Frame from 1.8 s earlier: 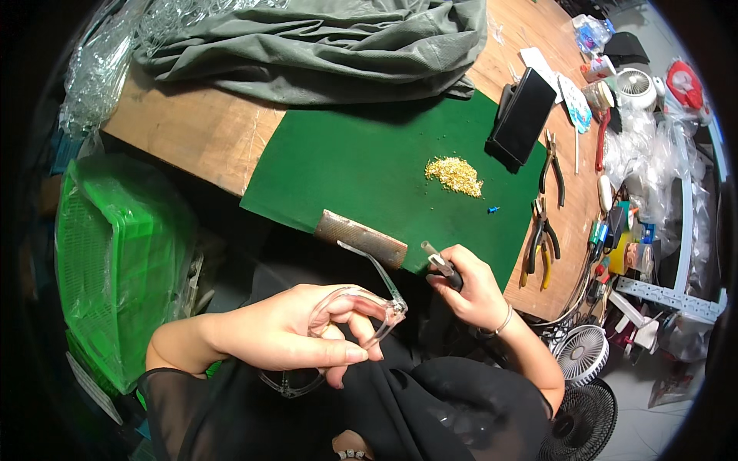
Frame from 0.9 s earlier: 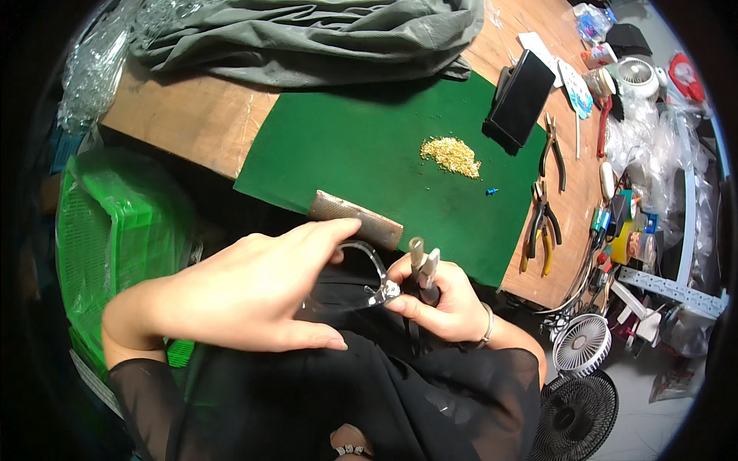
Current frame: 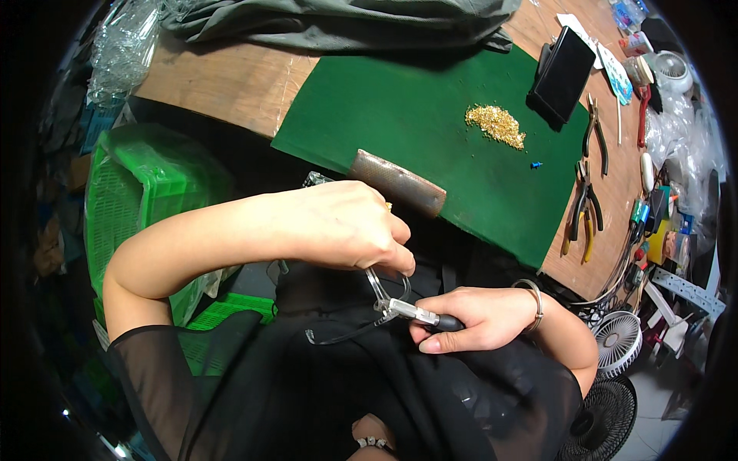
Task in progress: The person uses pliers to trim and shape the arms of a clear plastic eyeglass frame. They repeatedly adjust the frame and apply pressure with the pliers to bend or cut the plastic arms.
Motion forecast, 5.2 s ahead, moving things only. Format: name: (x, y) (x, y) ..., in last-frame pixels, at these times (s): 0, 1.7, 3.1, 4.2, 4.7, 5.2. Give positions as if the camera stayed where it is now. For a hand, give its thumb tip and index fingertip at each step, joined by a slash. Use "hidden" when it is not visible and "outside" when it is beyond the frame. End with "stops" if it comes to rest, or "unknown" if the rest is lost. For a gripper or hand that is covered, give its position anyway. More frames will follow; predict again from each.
clear plastic eyeglass frame: (381, 290) (379, 118) (428, 180) (428, 188) (426, 189) (422, 179)
black-handled pliers with white jaw pad: (422, 317) (472, 163) (530, 270) (528, 282) (528, 280) (483, 263)
left hand: (372, 265)/(399, 264) (402, 193)/(400, 121) (461, 255)/(463, 169) (457, 267)/(463, 177) (452, 264)/(461, 179) (445, 262)/(460, 177)
right hand: (421, 351)/(427, 341) (476, 179)/(482, 169) (458, 226)/(478, 216) (453, 237)/(470, 227) (455, 242)/(470, 226) (462, 287)/(464, 279)

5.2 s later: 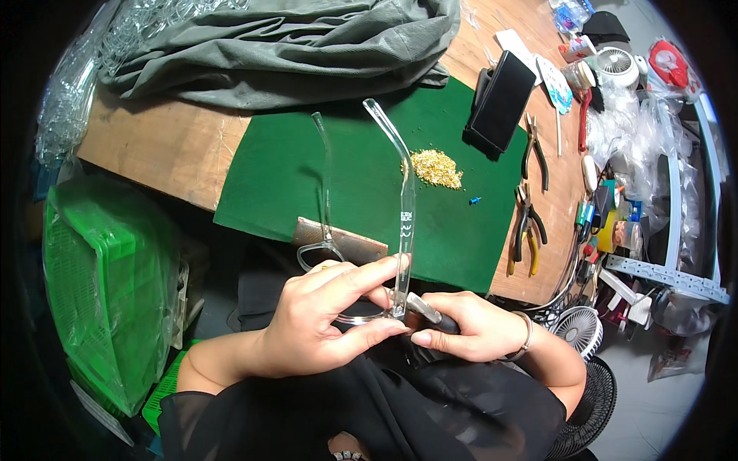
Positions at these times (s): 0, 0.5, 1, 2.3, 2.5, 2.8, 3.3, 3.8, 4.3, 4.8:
black-handled pliers with white jaw pad: (430, 313) (433, 315) (444, 271) (482, 297) (488, 312) (484, 319) (482, 322) (490, 316) (434, 309) (431, 310)
left hand: (394, 328)/(400, 256) (397, 326)/(408, 254) (388, 312)/(393, 234) (399, 319)/(400, 242) (404, 325)/(404, 253) (404, 326)/(406, 258) (405, 328)/(409, 258) (401, 334)/(408, 263) stops
right hand: (413, 341)/(414, 328) (418, 338)/(440, 326) (424, 300)/(432, 280) (403, 290)/(414, 285) (408, 302)/(417, 292) (406, 306)/(418, 294) (405, 305)/(417, 294) (424, 304)/(433, 284) (418, 326)/(417, 298) (417, 333)/(417, 309)

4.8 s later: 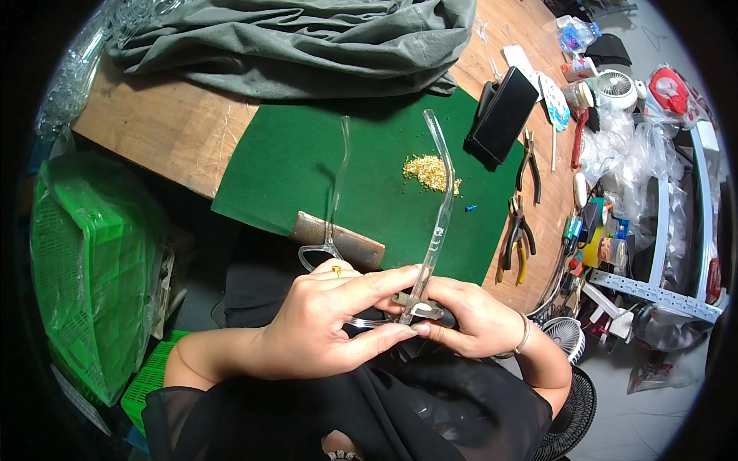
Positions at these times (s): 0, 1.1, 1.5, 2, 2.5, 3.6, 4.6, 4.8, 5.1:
clear plastic eyeglass frame: (372, 267) (372, 266) (366, 261) (372, 268) (375, 232) (343, 246) (324, 245) (338, 236) (306, 202)
black-handled pliers with white jaw pad: (427, 310) (428, 307) (426, 309) (416, 316) (449, 237) (405, 286) (387, 292) (409, 272) (410, 262)
left hand: (397, 333)/(415, 263) (397, 330)/(415, 258) (392, 329)/(409, 258) (389, 341)/(410, 274) (369, 324)/(386, 239) (365, 312)/(381, 284) (365, 304)/(391, 286) (362, 307)/(372, 257) (320, 276)/(320, 218)
right hand: (413, 332)/(412, 308) (412, 341)/(410, 323) (416, 331)/(417, 305) (409, 330)/(425, 312) (422, 263)/(425, 238) (413, 268)/(415, 251) (381, 274)/(401, 265) (400, 277)/(407, 253) (401, 266)/(408, 251)

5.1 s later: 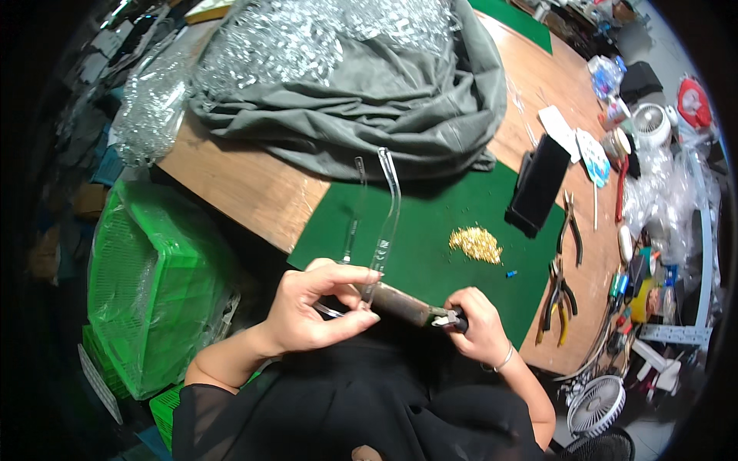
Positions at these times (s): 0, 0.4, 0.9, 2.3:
clear plastic eyeglass frame: (363, 263) (268, 207) (275, 223) (275, 223)
black-handled pliers with white jaw pad: (451, 319) (470, 304) (477, 299) (463, 271)
left hand: (368, 319)/(372, 275) (325, 221)/(321, 197) (229, 78)/(215, 76) (412, 363)/(412, 280)
right hand: (443, 323)/(450, 310) (453, 315)/(460, 299) (457, 305)/(465, 299) (465, 283)/(470, 272)

